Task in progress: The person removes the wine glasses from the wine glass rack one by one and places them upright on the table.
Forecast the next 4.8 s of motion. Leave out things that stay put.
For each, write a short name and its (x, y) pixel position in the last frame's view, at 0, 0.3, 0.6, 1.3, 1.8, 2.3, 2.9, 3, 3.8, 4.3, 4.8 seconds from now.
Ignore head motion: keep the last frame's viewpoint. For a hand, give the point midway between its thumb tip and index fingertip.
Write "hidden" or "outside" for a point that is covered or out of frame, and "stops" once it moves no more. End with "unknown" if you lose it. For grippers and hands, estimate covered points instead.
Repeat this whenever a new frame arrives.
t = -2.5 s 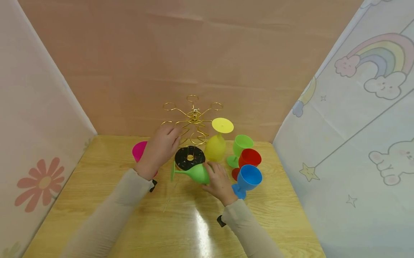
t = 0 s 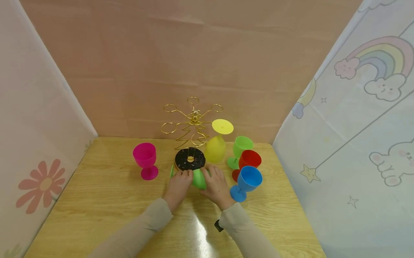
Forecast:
green plastic wine glass: (195, 178) (196, 179) (194, 180) (192, 178) (184, 178) (171, 178) (160, 178) (159, 178) (150, 178) stops
left hand: (189, 176) (190, 178) (189, 179) (185, 177) (176, 180) (162, 182) (154, 183) (153, 183) (150, 183) stops
right hand: (203, 182) (203, 183) (202, 183) (199, 182) (204, 172) (212, 158) (214, 145) (215, 142) (206, 113) (196, 111) (195, 112)

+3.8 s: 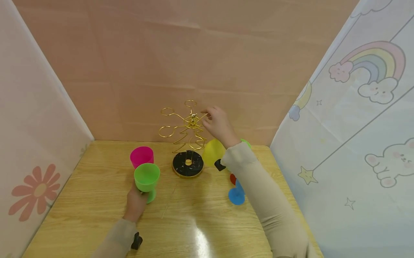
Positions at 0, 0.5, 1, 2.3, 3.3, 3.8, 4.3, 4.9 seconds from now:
left hand: (147, 187) (146, 188) (146, 188) (143, 192) (128, 152) (166, 127) (191, 114) (202, 114)
right hand: (204, 116) (193, 114) (192, 115) (194, 114) (199, 115) (215, 116) (237, 136) (225, 153)

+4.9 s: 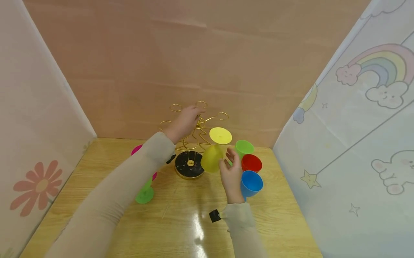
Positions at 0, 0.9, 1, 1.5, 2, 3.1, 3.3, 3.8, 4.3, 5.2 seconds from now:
yellow plastic wine glass: (215, 153) (216, 154) (216, 154) (216, 153) (217, 151) (212, 148) (211, 149) (209, 152) (209, 159) (211, 167)
right hand: (227, 154) (219, 158) (218, 159) (217, 158) (217, 155) (213, 153) (212, 154) (210, 157) (209, 163) (210, 172)

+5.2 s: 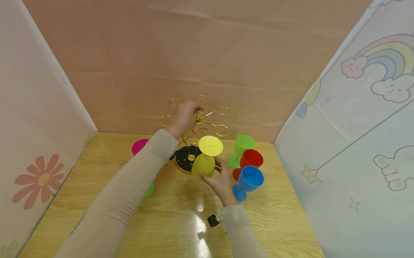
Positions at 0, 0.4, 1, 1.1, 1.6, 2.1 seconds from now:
yellow plastic wine glass: (205, 161) (206, 165) (205, 167) (205, 167) (198, 171) (200, 173)
right hand: (208, 166) (209, 171) (211, 174) stops

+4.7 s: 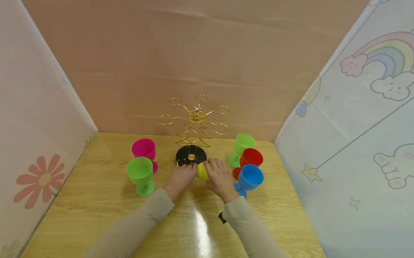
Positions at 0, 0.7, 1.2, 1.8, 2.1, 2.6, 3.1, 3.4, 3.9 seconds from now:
yellow plastic wine glass: (199, 171) (198, 173) (196, 176) (192, 179) (188, 181) (184, 183) (174, 188) (164, 191) (149, 197)
left hand: (195, 170) (192, 172) (191, 175) (186, 178) (180, 183) (175, 186) (167, 192) (160, 197) (148, 205)
right hand: (208, 173) (206, 176) (204, 178) (203, 180) (208, 173) (219, 162) (228, 149) (238, 145) (248, 139)

